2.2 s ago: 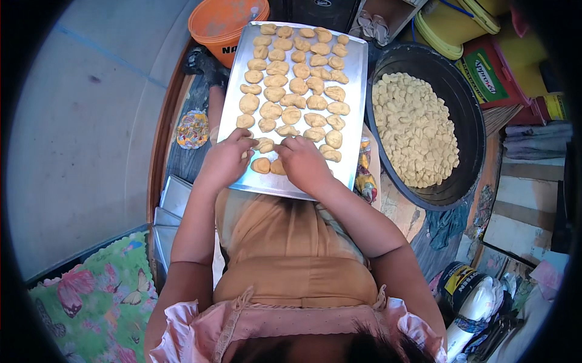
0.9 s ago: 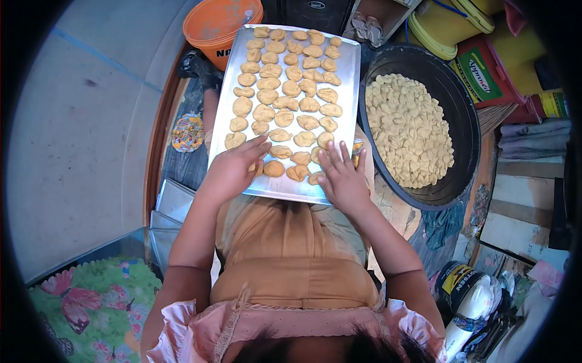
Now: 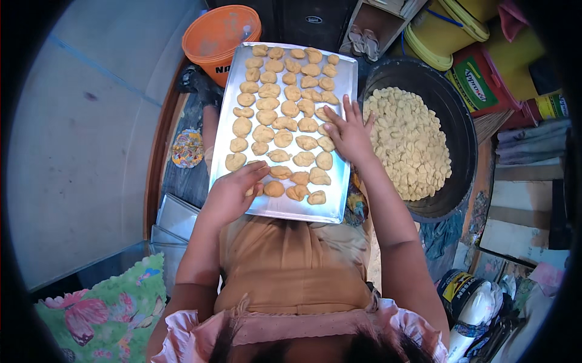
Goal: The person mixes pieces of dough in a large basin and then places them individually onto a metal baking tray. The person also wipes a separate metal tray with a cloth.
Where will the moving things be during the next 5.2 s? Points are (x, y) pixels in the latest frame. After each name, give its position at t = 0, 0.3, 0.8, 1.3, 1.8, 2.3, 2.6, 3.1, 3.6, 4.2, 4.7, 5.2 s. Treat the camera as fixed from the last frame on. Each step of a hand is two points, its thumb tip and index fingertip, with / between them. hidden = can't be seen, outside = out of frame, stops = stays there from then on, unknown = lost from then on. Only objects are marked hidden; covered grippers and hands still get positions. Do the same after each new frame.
metal baking tray: (167, 257) (167, 257) (167, 257) (167, 257) (167, 257) (167, 257) (167, 257) (167, 257) (190, 272) (167, 278) (145, 268) (130, 285)
yellow patterned cloth: (356, 201) (356, 201) (356, 201) (356, 201) (356, 201) (356, 201) (356, 201) (356, 201) (356, 201) (356, 201) (355, 180) (389, 171)
left hand: (260, 185)/(267, 168) (258, 185)/(266, 169) (273, 173)/(275, 160) (337, 185)/(345, 161) (303, 61)/(300, 48) (300, 72)/(301, 51) (284, 55)/(271, 32) (149, 242)/(163, 221) (233, 250)/(230, 239) (170, 251)/(171, 255) (59, 288)/(71, 291) (58, 283)/(73, 279)
right hand: (328, 124)/(328, 107) (328, 100)/(330, 84) (317, 80)/(328, 56) (382, 138)/(384, 133) (324, 61)/(325, 45) (314, 67)/(313, 48) (308, 65)/(313, 44) (199, 235)/(183, 212) (207, 229)/(199, 219) (202, 241)/(193, 228) (345, 218)/(349, 203) (393, 172)/(390, 159)

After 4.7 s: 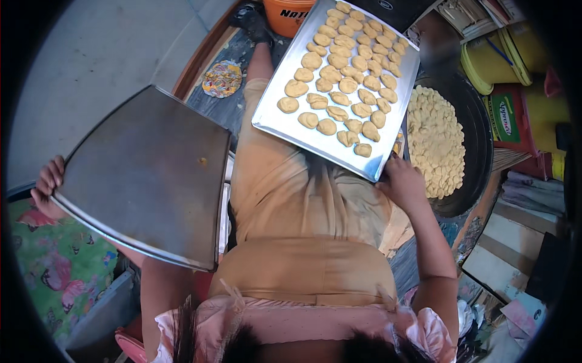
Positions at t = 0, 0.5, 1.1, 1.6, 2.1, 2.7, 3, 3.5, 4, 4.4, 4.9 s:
metal baking tray: (150, 177) (146, 170) (93, 174) (98, 158) (99, 166) (168, 49) (311, 35) (350, 81) (341, 77) stops
yellow patterned cloth: (397, 148) (436, 145) (142, 150) (78, 163) (148, 209) (284, 21) (420, 31) (432, 76) (375, 16) (344, 9) (400, 21)
left hand: (36, 187)/(49, 193) (36, 174)/(56, 169) unknown
right hand: (377, 182)/(384, 169) (440, 147)/(439, 135) (142, 159)/(133, 133) (108, 175)/(91, 146) (182, 228)/(153, 198) outside (420, 2)/(410, 3) (411, 78)/(422, 72) (352, 28)/(358, 19) (341, 23)/(347, 16) (388, 25)/(403, 22)

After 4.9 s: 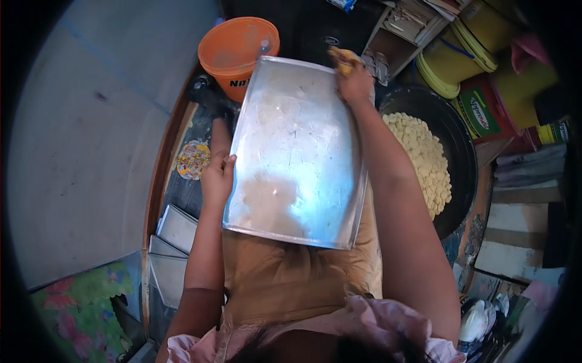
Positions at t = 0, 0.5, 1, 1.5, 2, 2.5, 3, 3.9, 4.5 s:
metal baking tray: (296, 152) (302, 150) (301, 150) (303, 146) (303, 125) stops
yellow patterned cloth: (346, 62) (261, 180) (261, 222) (282, 227) (404, 149) (360, 242) stops
left hand: (234, 155)/(228, 151) (229, 149)/(228, 144) (228, 153)/(225, 146) (249, 141)/(241, 116) (214, 114)/(205, 95) (425, 152)/(415, 145) (387, 179)/(376, 176) (385, 164)/(375, 169) (388, 167)/(375, 171)
right hand: (334, 71)/(349, 62) (285, 189)/(273, 170) (285, 231)/(272, 213) (311, 221)/(293, 212) (400, 163)/(412, 154) (422, 194)/(422, 194) (409, 181)/(416, 183) (381, 197)/(383, 186) (396, 186)/(391, 177)

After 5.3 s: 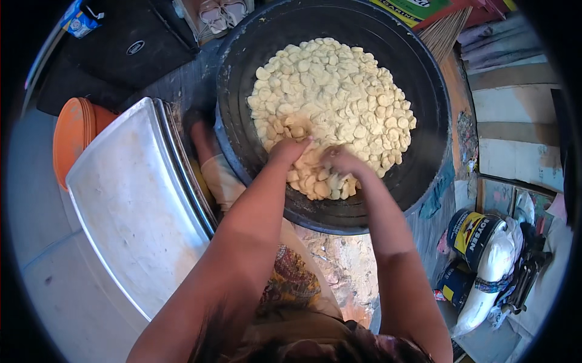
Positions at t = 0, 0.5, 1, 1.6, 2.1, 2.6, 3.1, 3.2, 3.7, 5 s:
handful of dough pieces: (320, 174) (324, 173) (325, 176) (322, 168) (352, 120) (152, 256) (166, 256) (171, 256) stops
left hand: (309, 138)/(293, 143) (313, 131)/(303, 134) (325, 148)/(307, 144) (312, 179)/(313, 151) (330, 160)/(327, 116) (164, 279)/(128, 263) (126, 262)/(120, 250) (127, 259)/(120, 245) (83, 184)/(77, 171) (105, 161)/(104, 147)
right hand: (323, 152)/(330, 144) (330, 160)/(327, 151) (324, 156)/(335, 136) (322, 183)/(326, 154) (345, 156)/(354, 121) (170, 278)/(135, 254) (140, 258)/(127, 234) (140, 253)/(133, 238) (104, 161)/(95, 148) (125, 138)/(123, 118)

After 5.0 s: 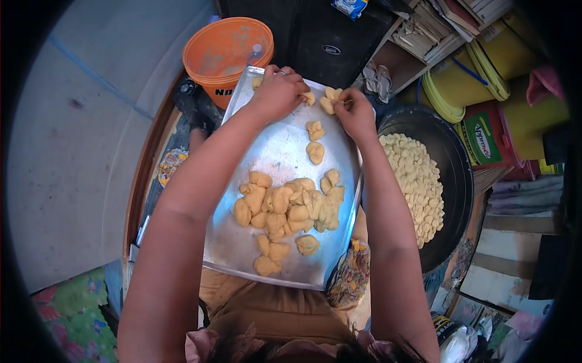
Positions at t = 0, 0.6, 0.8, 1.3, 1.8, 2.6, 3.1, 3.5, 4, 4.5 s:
left hand: (300, 99)/(306, 90) (320, 106)/(327, 96) (318, 103)/(328, 88) (276, 94)/(285, 73) (262, 86)/(266, 71) (260, 106)/(267, 96) (287, 113)/(295, 101) (304, 121)/(309, 111) (308, 121)/(316, 110) (261, 145)/(267, 138)
right hand: (331, 106)/(337, 93) (339, 114)/(344, 101) (345, 118)/(348, 103) (312, 100)/(308, 85) (296, 124)/(297, 107) (257, 182)/(255, 162) (309, 119)/(310, 107) (323, 120)/(329, 109) (340, 135)/(344, 123) (274, 164)/(274, 150)

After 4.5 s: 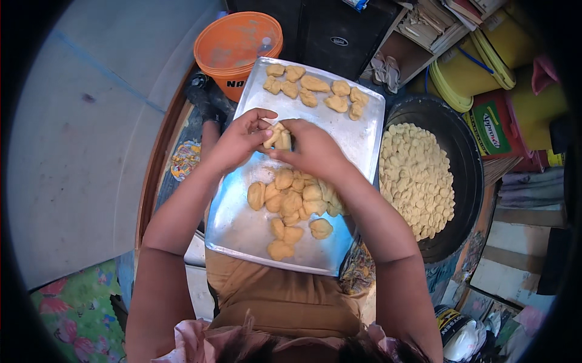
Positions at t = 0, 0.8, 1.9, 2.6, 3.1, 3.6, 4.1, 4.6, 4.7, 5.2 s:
left hand: (274, 130)/(280, 124) (263, 108)/(272, 97) (306, 116)/(312, 106) (274, 182)/(286, 163) (261, 132)/(266, 105) (253, 123)/(256, 106) (261, 121)/(265, 112) (287, 131)/(293, 120) (295, 137)/(301, 125) (322, 146)/(326, 138)
right hand: (287, 148)/(287, 135) (300, 136)/(297, 120) (335, 160)/(338, 146) (343, 161)/(344, 152) (276, 165)/(280, 138) (319, 136)/(320, 123) (304, 142)/(304, 132) (326, 141)/(331, 133) (322, 149)/(327, 139) (330, 176)/(327, 167)

